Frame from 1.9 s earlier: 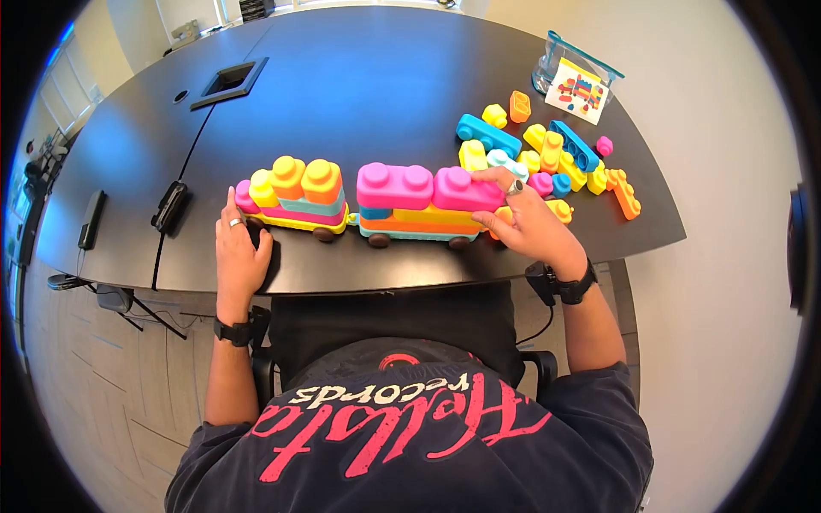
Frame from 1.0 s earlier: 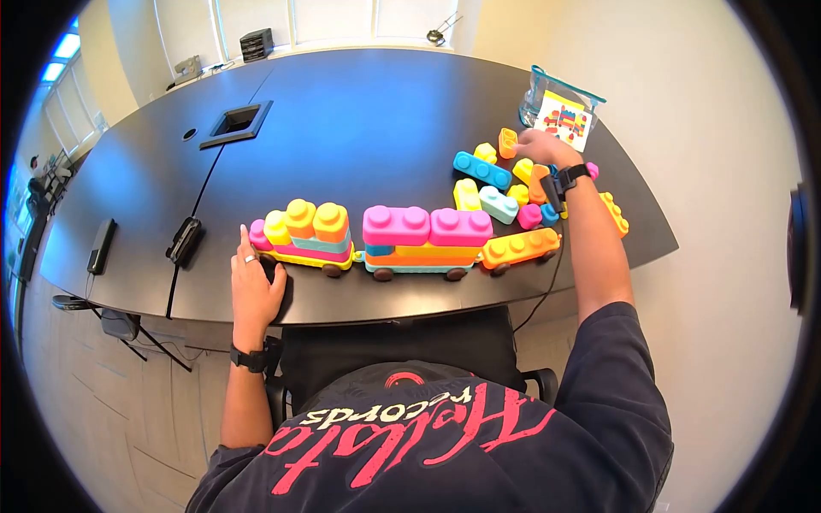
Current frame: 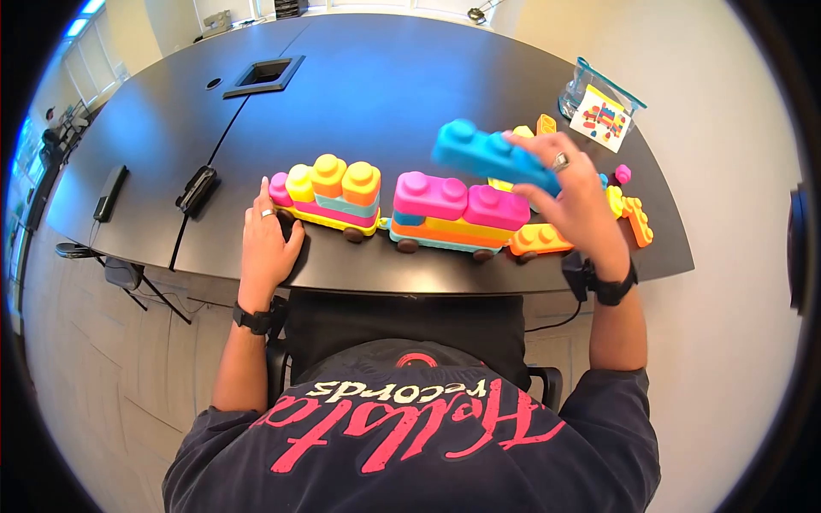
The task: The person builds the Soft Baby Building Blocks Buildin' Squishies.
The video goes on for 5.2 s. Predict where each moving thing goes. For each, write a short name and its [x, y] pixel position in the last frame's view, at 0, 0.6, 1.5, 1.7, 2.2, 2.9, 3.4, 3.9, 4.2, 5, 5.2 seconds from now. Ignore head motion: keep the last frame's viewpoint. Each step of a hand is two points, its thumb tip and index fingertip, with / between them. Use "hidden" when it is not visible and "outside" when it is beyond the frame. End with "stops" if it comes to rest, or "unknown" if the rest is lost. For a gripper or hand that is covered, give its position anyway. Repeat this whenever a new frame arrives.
blue four-stud block: [495, 155] [458, 176] [464, 182] [467, 181] [465, 183] [466, 182] [453, 175] stops
orange single-stud block: [631, 206] [631, 206] [631, 206] [631, 206] [631, 206] [628, 207] [614, 140] [378, 150] [379, 147] [344, 136] [344, 136]
left hand: [295, 219]/[265, 175] [294, 221]/[265, 176] [297, 218]/[266, 175] [297, 218]/[267, 174] [366, 158]/[356, 77] [466, 198]/[450, 156] [410, 194]/[382, 76] [349, 202]/[336, 156] [346, 194]/[337, 153] [395, 174]/[381, 76] [468, 192]/[475, 129]
right hand: [516, 185]/[510, 132] [488, 196]/[470, 149] [496, 214]/[464, 167] [502, 204]/[477, 159] [504, 207]/[471, 162] [629, 205]/[627, 194] [624, 139]/[625, 128] [381, 146]/[383, 130] [374, 168]/[380, 120] [488, 250]/[498, 211] [487, 250]/[498, 208]

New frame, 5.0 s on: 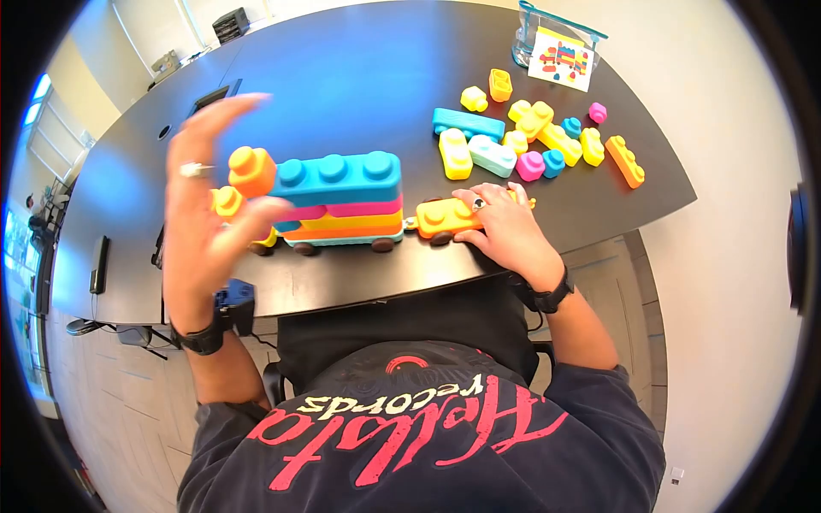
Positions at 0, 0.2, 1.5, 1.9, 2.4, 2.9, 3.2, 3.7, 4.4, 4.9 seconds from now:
blue three-stud block: [468, 124] [468, 124] [462, 111] [460, 203] [451, 208] stops
yellow single-stud block: [516, 142] [516, 142] [516, 142] [516, 142] [516, 142] [516, 142] [516, 142] [512, 140] [518, 203] [517, 204]
left hand: [295, 198]/[251, 101] [391, 189]/[379, 115] [402, 193]/[370, 154] [397, 195]/[369, 151] [393, 200]/[372, 149] [383, 209]/[373, 152] [379, 208]/[371, 151] stops
right hand: [457, 233]/[458, 188] [455, 233]/[457, 186] [475, 128]/[448, 87] [478, 212]/[442, 177] [469, 220]/[439, 183] [469, 222]/[449, 179] [585, 158]/[586, 142] [513, 141]/[507, 126] [529, 206]/[526, 186] [525, 206]/[524, 188]

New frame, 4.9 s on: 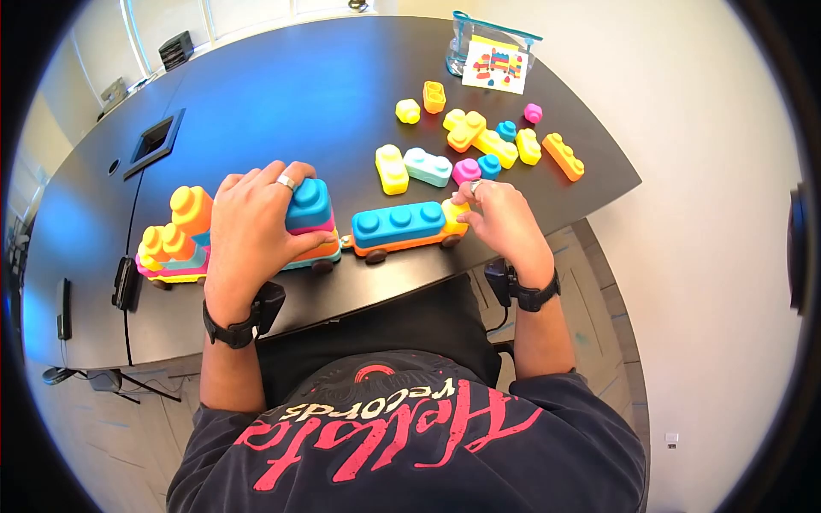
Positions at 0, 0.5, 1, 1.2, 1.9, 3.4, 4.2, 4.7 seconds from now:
yellow single-stud block: [455, 213] [453, 230] stops
orange two-stud block: [467, 131] [467, 131] [466, 134] [461, 124] [380, 219] stops
orange two-stud block: [434, 97] [434, 97] [434, 97] [434, 97] [434, 97] [451, 95] [450, 209] [449, 212]
right hand: [464, 213]/[461, 197] [467, 196]/[468, 168] [474, 127]/[459, 118] [471, 129]/[461, 111] [394, 229]/[370, 191] [459, 101]/[474, 75] [470, 215]/[451, 194] [463, 224]/[455, 174]

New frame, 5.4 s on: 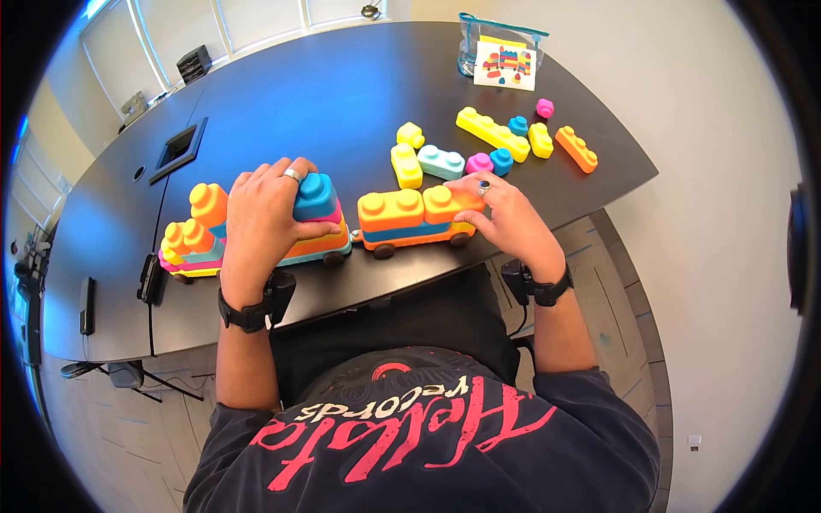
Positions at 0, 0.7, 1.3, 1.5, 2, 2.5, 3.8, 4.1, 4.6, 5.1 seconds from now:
yellow two-stud block: [407, 165] [407, 165] [407, 165] [407, 165] [396, 164] [380, 194] stops
right hand: [455, 213]/[450, 183] [496, 163]/[500, 135] [483, 154]/[479, 132] [441, 143]/[418, 120] [413, 163]/[385, 152] [391, 208]/[364, 172] [381, 232]/[379, 177] [373, 225]/[381, 177] [408, 136]/[418, 120] [404, 141]/[394, 122]

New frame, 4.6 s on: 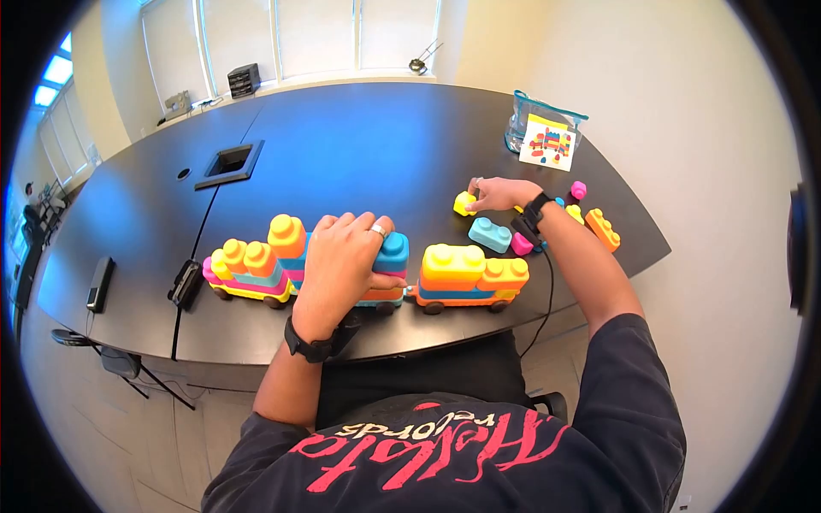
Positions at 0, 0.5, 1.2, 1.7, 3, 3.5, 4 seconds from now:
yellow single-stud block: [466, 204] [454, 202] [503, 256] [495, 262] stops
blue single-stud block: [539, 239] [539, 239] [539, 239] [539, 239] [544, 239] [525, 258] [519, 260]
right hand: [464, 206]/[472, 191] [457, 208]/[449, 188] [515, 267]/[506, 239] [504, 276]/[494, 240] [546, 245]/[546, 225] [525, 266]/[522, 240] [516, 271]/[513, 240]

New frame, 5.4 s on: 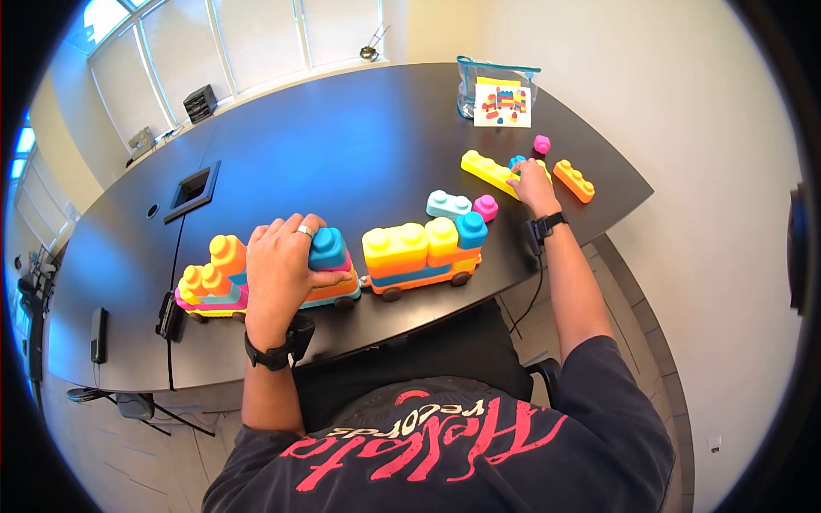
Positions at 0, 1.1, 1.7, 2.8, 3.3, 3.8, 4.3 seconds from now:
yellow four-stud block: [494, 174] [419, 220] [420, 224] stops
light blue two-stud block: [449, 204] [449, 204] [449, 204] [449, 204] [449, 204] [450, 205] [442, 181]
right hand: [507, 184]/[513, 168] [459, 219]/[444, 190] [462, 227]/[444, 192] [457, 232]/[456, 176] [507, 211]/[508, 187] [455, 215]/[449, 189] [455, 198]/[433, 157]

